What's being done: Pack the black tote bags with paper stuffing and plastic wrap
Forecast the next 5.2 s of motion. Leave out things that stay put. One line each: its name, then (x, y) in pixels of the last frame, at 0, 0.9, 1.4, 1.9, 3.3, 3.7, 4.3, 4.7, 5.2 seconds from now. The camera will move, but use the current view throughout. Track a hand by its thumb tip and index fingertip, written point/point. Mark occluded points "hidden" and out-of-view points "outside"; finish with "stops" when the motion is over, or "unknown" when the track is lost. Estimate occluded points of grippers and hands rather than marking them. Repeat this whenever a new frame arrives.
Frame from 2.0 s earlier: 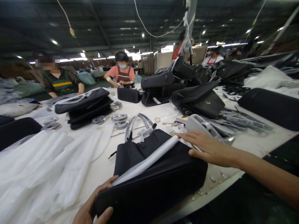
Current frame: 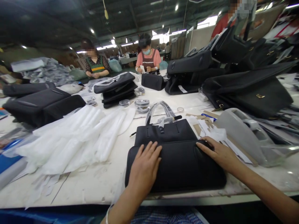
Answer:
black tote bag: (174, 159) (175, 167) (141, 146) (164, 153) (165, 156) (157, 155) stops
long translucent wrap strip: (121, 184) (132, 97) (145, 3) hidden (253, 129) (235, 131) (248, 131) (244, 135) (245, 132)
left hand: (155, 158)/(160, 146) (158, 154)/(157, 140) (149, 139)/(152, 126) unknown
right hand: (199, 145)/(197, 142) (205, 156)/(187, 147) (148, 127)/(146, 109) (151, 153)/(151, 140) (218, 152)/(228, 137) (211, 145)/(212, 138) (213, 144)/(218, 132) (234, 139)/(224, 137) (204, 140)/(211, 132)

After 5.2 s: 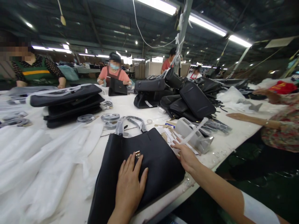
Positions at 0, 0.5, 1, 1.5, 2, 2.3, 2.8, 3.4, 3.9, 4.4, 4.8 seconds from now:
long translucent wrap strip: (192, 133) (191, 133) (187, 127) (153, 157) (152, 159) (152, 160) (154, 161) (152, 162) (152, 162) (145, 161) (148, 156)
left hand: (145, 169)/(142, 156) (145, 169)/(142, 156) (144, 169)/(142, 156) (142, 169)/(136, 154) (134, 164)/(130, 151) (115, 168)/(117, 154) (95, 175)/(93, 175) (49, 203)/(56, 211) (40, 194)/(47, 180) (142, 154)/(140, 142) (138, 171)/(136, 149)
right hand: (172, 144)/(175, 137) (180, 136)/(183, 133) (183, 128)/(182, 120) (146, 167)/(138, 155) (149, 178)/(140, 165) (144, 186)/(136, 170) (143, 188)/(135, 171) (143, 189)/(135, 171) (143, 184)/(136, 170) (144, 186)/(136, 171) (144, 187)/(137, 171)

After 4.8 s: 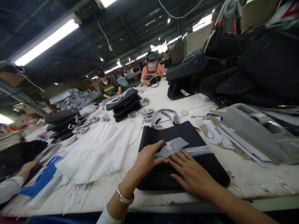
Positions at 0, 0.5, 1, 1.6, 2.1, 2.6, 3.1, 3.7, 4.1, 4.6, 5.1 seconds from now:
long translucent wrap strip: (177, 149) (180, 149) (184, 146) (181, 151) (177, 153) (173, 154) (170, 155) (169, 154) (170, 154) (165, 154) (165, 154)
left hand: (166, 160)/(163, 141) (169, 151)/(172, 143) (184, 150)/(183, 152) (186, 159)/(186, 148) (182, 154)/(183, 147) (177, 153)/(181, 143) (185, 170)/(188, 154) (154, 161)/(151, 146) (175, 170)/(177, 154) (196, 176)/(196, 155) (196, 175)/(197, 156)
right hand: (171, 175)/(166, 159) (172, 173)/(165, 158) (172, 176)/(166, 160) (191, 152)/(187, 141) (197, 141)/(199, 143) (203, 146)/(207, 149) (199, 149)/(196, 137) (188, 165)/(182, 148) (195, 162)/(189, 147) (200, 160)/(194, 145) (279, 134)/(274, 122)

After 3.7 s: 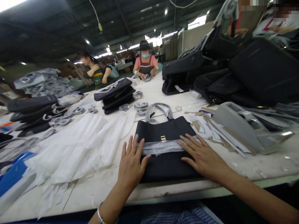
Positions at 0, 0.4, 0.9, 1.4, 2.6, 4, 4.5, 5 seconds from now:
small piece of clear tape: hidden hidden hidden (287, 137) outside (206, 141) (199, 140) (204, 141)
left hand: (149, 155)/(146, 140) (170, 163)/(172, 148) (190, 168)/(190, 148) stops
right hand: (182, 158)/(177, 142) (190, 155)/(184, 140) (194, 153)/(189, 139) (265, 130)/(261, 119) outside (209, 143)/(210, 145) (197, 141)/(205, 142) (207, 142)/(209, 145)

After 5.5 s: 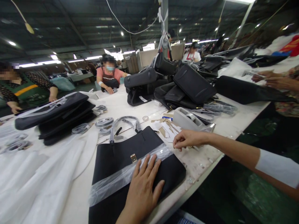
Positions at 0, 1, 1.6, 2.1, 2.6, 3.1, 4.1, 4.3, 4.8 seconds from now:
long translucent wrap strip: (131, 172) (130, 172) (131, 172) (132, 171) (133, 171) (131, 172) (139, 164) (139, 165) (137, 168)
left hand: (161, 181)/(161, 161) (161, 181)/(162, 161) (158, 180)/(161, 161) (156, 178)/(162, 160) (155, 180)/(161, 161) (158, 181)/(161, 162) (119, 197)/(116, 175) (117, 197)/(114, 176) (123, 200)/(119, 177)
right hand: (176, 148)/(175, 149) (172, 148)/(168, 147) (172, 148)/(170, 147) (171, 148)/(169, 145) (169, 144)/(176, 149) (166, 146)/(180, 157) (158, 167)/(150, 151) (158, 166)/(150, 150) (161, 176)/(149, 159)

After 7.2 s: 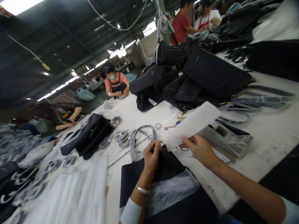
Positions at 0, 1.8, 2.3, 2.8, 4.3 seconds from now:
black tote bag: (166, 193) (151, 159) (157, 156) (155, 181) (159, 194)
white foam sheet: (192, 126) hidden hidden (169, 155) (183, 177)

